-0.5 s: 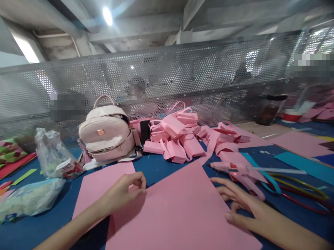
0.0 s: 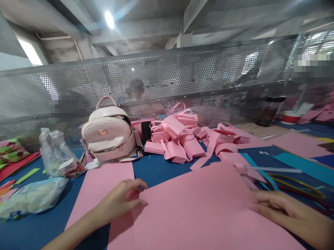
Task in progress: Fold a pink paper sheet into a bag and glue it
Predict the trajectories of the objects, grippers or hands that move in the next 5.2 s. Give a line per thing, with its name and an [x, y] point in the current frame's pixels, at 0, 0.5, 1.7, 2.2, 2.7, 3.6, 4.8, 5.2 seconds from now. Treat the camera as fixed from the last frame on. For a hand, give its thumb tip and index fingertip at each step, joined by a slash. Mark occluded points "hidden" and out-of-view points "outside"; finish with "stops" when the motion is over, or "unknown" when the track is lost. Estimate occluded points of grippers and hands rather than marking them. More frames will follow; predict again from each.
pink paper sheet: [193, 215] [183, 218] [171, 196] [168, 198] [162, 205] [161, 212] [160, 213] [159, 214]
left hand: [145, 202]/[148, 190] [140, 194]/[147, 193] [149, 216]/[154, 189] [136, 201]/[145, 196] [140, 204]/[144, 202] [141, 211]/[146, 213] [142, 210]/[147, 210] [139, 199]/[144, 186]

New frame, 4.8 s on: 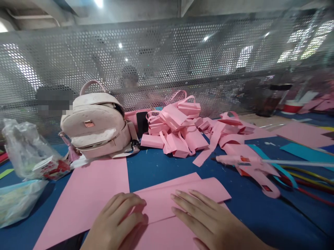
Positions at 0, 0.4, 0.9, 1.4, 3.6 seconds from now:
pink paper sheet: [162, 221] [162, 227] [162, 233] [162, 233] [163, 229]
left hand: [139, 218]/[145, 218] [136, 206]/[142, 188] [92, 145]/[98, 144] [104, 141]/[103, 143] [95, 143]/[90, 144]
right hand: [200, 228]/[173, 209] [192, 238]/[171, 230] outside/[176, 245] outside/[174, 244] outside/[176, 247]

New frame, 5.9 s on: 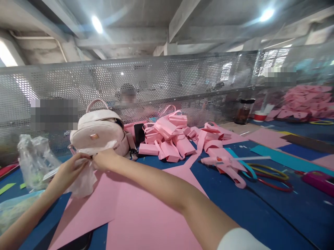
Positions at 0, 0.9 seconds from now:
white tissue: [85, 178] [95, 174]
left hand: [89, 160]/[90, 159] [91, 168]/[93, 167]

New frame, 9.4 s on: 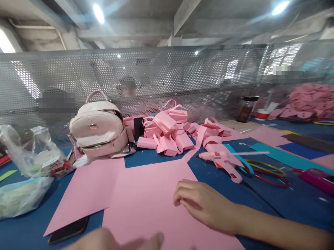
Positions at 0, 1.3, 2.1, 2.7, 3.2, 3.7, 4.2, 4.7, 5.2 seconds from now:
pink paper sheet: [157, 207] [140, 183] [160, 200] [156, 209] [163, 219] [161, 218] [160, 210] [158, 211] [159, 221]
right hand: [185, 200]/[177, 208] [182, 178]/[183, 154] [191, 161]/[183, 144] [186, 178]/[175, 153] [163, 179]/[159, 167] [170, 178]/[161, 177] [172, 214]/[159, 184] [172, 207]/[160, 185] [172, 209]/[158, 189]

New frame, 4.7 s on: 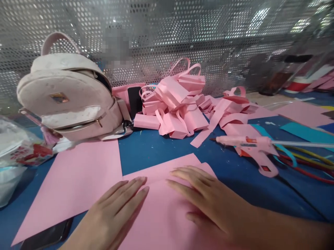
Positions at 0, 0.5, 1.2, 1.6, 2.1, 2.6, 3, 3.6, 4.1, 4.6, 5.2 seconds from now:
pink paper sheet: [164, 219] [166, 232] [164, 249] outside outside outside outside outside outside stops
left hand: [128, 209]/[148, 191] [130, 223]/[152, 202] [129, 223]/[150, 206] [128, 226]/[152, 210] [128, 232]/[153, 217] [129, 236]/[154, 220] [128, 235]/[155, 220] [129, 236]/[155, 219] stops
right hand: [185, 216]/[167, 184] [185, 220]/[165, 190] [186, 219]/[165, 186] [185, 223]/[165, 188] [187, 226]/[166, 189] [187, 228]/[166, 191] stops

